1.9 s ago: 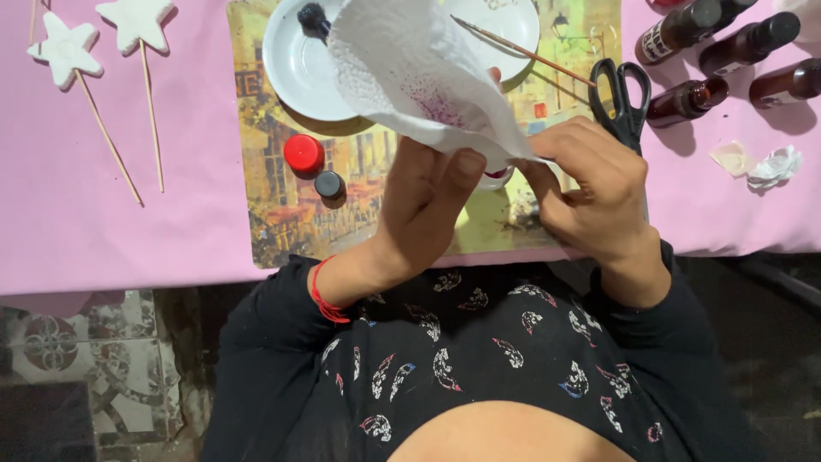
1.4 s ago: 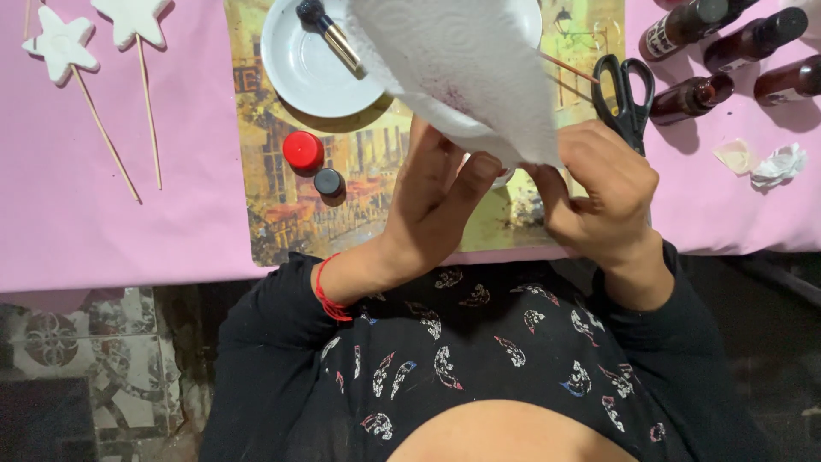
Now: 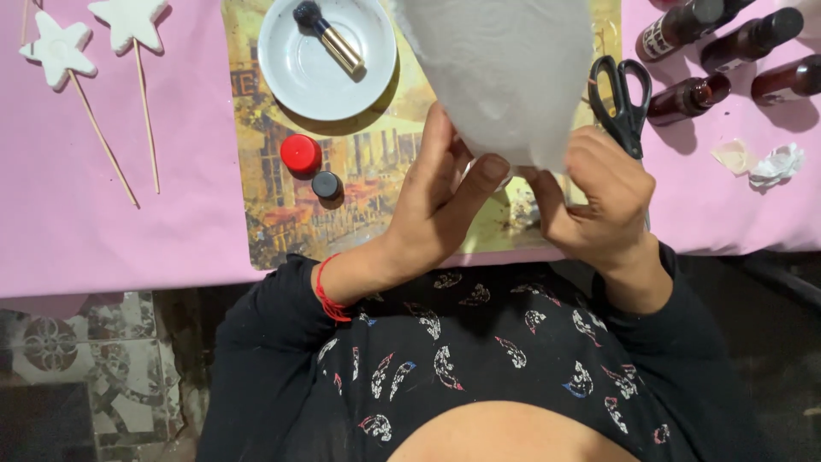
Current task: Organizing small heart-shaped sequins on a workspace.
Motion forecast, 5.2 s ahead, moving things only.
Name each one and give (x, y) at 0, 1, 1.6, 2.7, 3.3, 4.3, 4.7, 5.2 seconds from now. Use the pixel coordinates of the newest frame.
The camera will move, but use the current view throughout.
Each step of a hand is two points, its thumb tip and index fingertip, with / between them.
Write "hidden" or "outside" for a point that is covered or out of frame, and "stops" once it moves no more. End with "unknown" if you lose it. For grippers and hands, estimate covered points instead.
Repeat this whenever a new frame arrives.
white paper towel: (503, 77) (480, 77) (533, 73) (507, 74) (374, 144) (579, 77) (516, 76) (523, 76)
left hand: (501, 167)/(495, 100) (501, 168)/(495, 120) (505, 169)/(490, 84) (502, 175)/(498, 102) (487, 215)/(435, 81) (452, 173)/(475, 58) (442, 166)/(495, 86) (446, 166)/(491, 87)
right hand: (533, 170)/(536, 160) (532, 176)/(536, 169) (538, 170)/(540, 157) (532, 174)/(539, 167) (515, 196)/(535, 166) (535, 176)/(538, 167) (530, 169)/(536, 164) (533, 169)/(534, 156)

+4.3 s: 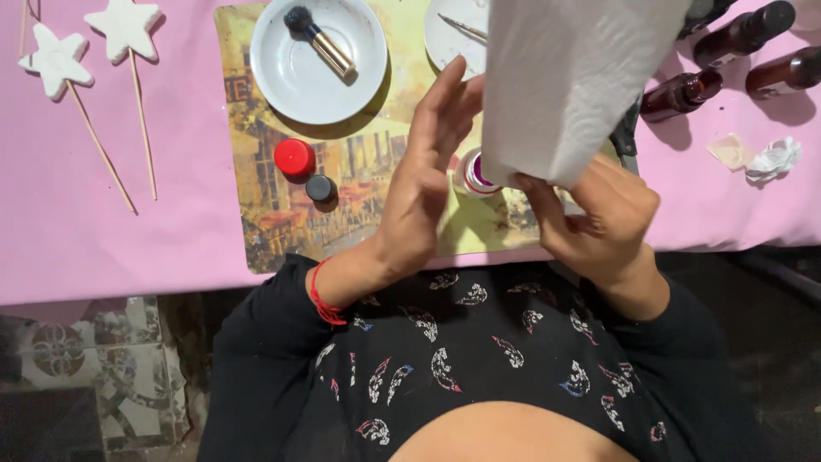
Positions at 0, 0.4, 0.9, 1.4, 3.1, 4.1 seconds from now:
white paper towel: (564, 80) (503, 79) (510, 79) (469, 85) (803, 128) (741, 126)
left hand: (434, 178)/(460, 63) (425, 170)/(481, 90) (430, 171)/(476, 91) (441, 177)/(490, 124) (489, 209)/(481, 144) (477, 195)/(473, 133)
right hand: (525, 179)/(527, 169) (519, 171)/(525, 166) (523, 171)/(522, 158) (521, 184)/(516, 163) (812, 195)/(789, 226) (698, 148)/(752, 143)

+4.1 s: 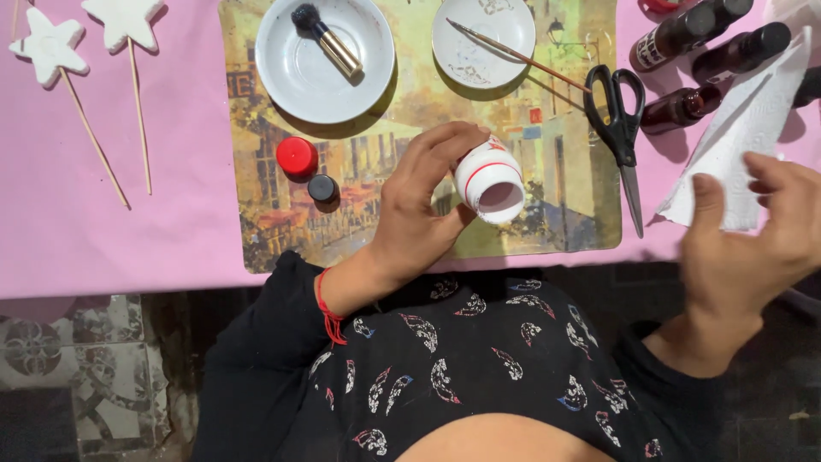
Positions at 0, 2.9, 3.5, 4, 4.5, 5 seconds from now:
white paper towel: (738, 141) (760, 139) (526, 146) (439, 154) (449, 171) (452, 144)
left hand: (480, 201)/(479, 140) (414, 272)/(413, 246) (411, 262)/(406, 238) (389, 256)/(385, 234) (426, 232)/(435, 206) (347, 207)/(311, 157)
right hand: (696, 161)/(747, 159) (737, 164)/(804, 158) (600, 174)/(607, 178) (495, 170)/(506, 134) (501, 123)/(497, 113) (529, 181)/(523, 151)

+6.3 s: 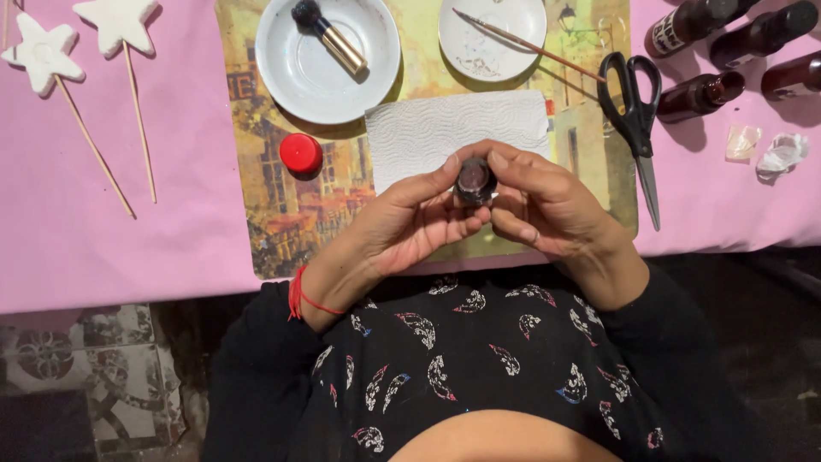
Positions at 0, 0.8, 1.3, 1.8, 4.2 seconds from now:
small black bottle cap: (475, 180) (753, 84) (729, 87) (738, 86) (738, 86)
left hand: (447, 162)/(478, 157) (419, 221)/(439, 217) (421, 225)/(438, 221) (314, 160)/(298, 151) (449, 252)/(452, 226)
right hand: (498, 153)/(461, 156) (731, 102)/(759, 53) (713, 101)/(741, 56) (780, 83)/outside unknown

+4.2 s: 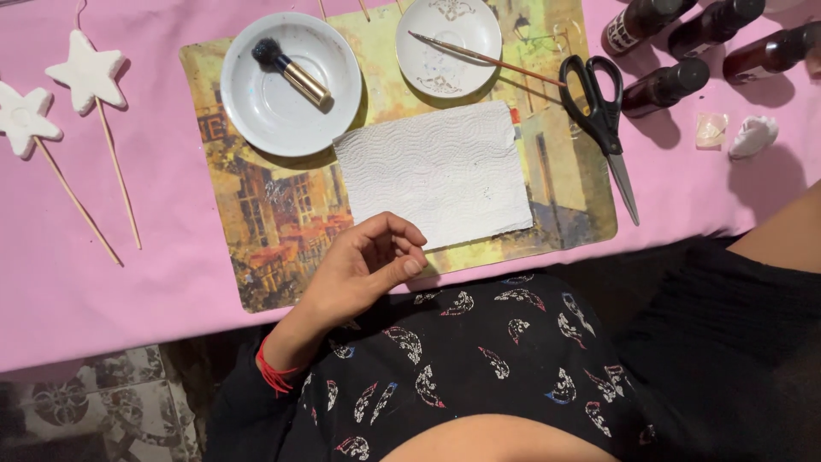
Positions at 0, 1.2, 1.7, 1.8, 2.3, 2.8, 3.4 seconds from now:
red screw cap: hidden hidden (797, 47) (782, 104) (801, 102) (812, 100) (768, 44)
white glue bottle with red label: hidden hidden (714, 13) (685, 39) (771, 129) (719, 86) (719, 86)

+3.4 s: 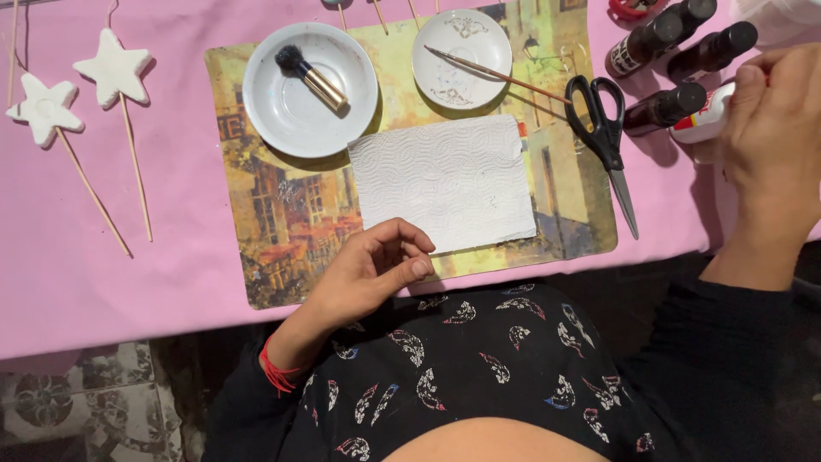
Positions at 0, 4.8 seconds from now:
red screw cap: (762, 77) (771, 108)
left hand: (427, 268)/(431, 253) (412, 271)/(400, 278)

